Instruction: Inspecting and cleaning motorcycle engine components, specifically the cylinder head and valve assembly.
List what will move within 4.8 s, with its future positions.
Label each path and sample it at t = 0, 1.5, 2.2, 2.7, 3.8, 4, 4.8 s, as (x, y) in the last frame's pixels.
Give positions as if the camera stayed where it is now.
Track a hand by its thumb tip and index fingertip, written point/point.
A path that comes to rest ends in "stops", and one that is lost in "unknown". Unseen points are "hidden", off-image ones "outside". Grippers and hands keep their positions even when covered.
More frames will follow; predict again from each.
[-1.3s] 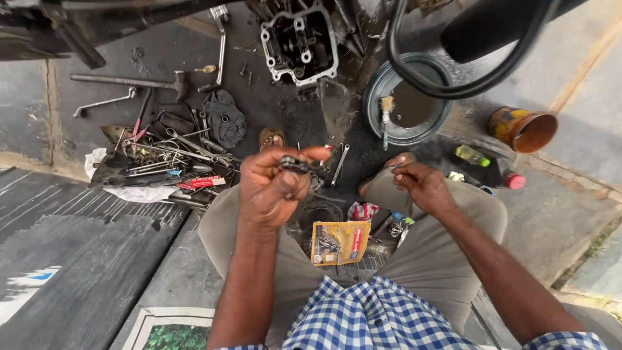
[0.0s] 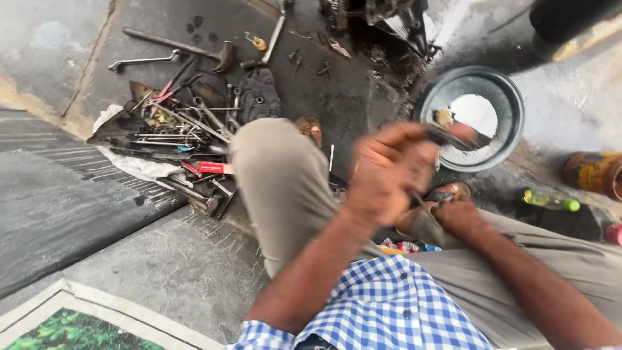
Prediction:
small metal rocker arm: (447, 136) (490, 208) (492, 211) (490, 204) (487, 202) (486, 204) (485, 214)
thin steel push rod: (424, 207) hidden hidden hidden (450, 269) (449, 270) (440, 268)
left hand: (427, 149)/(429, 136) (474, 208)/(488, 202) (476, 212)/(487, 209) (474, 210)/(480, 206) (469, 201)/(476, 210) (467, 202)/(473, 211) (471, 207)/(472, 218)
right hand: (444, 220)/(440, 216) (561, 242)/(555, 238) (511, 242)/(550, 226) (499, 216)/(559, 200) (499, 219)/(548, 198) (497, 221)/(544, 198) (497, 218)/(521, 172)

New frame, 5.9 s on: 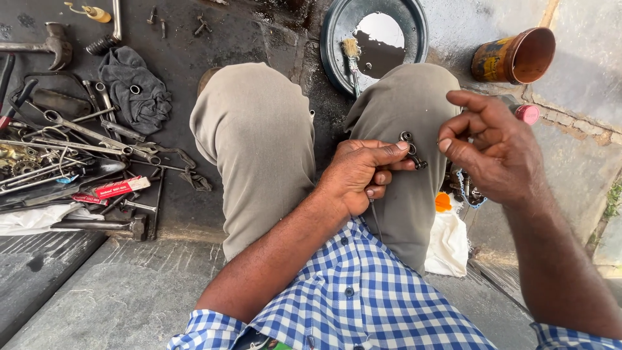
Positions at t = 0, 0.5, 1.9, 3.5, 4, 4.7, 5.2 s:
small metal rocker arm: (412, 150) (416, 149) (424, 155) (285, 112) (315, 110) (335, 108) (469, 38)
thin steel push rod: (376, 221) (381, 218) hidden (363, 181) hidden hidden (415, 105)
left hand: (401, 147)/(405, 154) (401, 150)/(408, 156) (406, 160)/(424, 153) (275, 108)/(302, 89) unknown
right hand: (445, 145)/(452, 100) (477, 175)/(469, 157) (445, 187)/(476, 153) (438, 127)/(449, 119) (435, 83)/(448, 76) (435, 97)/(436, 91) (421, 112)/(414, 111)

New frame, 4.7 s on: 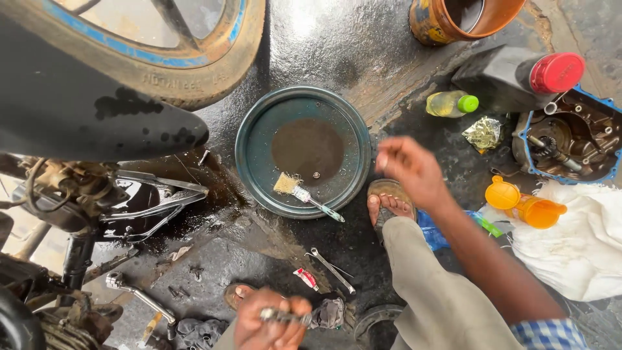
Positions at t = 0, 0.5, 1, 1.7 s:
small metal rocker arm: (286, 317) (319, 177) (331, 164) (334, 163)
thin steel push rod: hidden (354, 235) (446, 205) (428, 176)
left hand: (268, 316)/(276, 309) (307, 186)/(314, 172) (323, 171)/(328, 162) (321, 166)/(335, 162)
right hand: (382, 164)/(379, 149) (365, 243)/(361, 236) (453, 208)/(446, 198) (417, 183)/(414, 168)

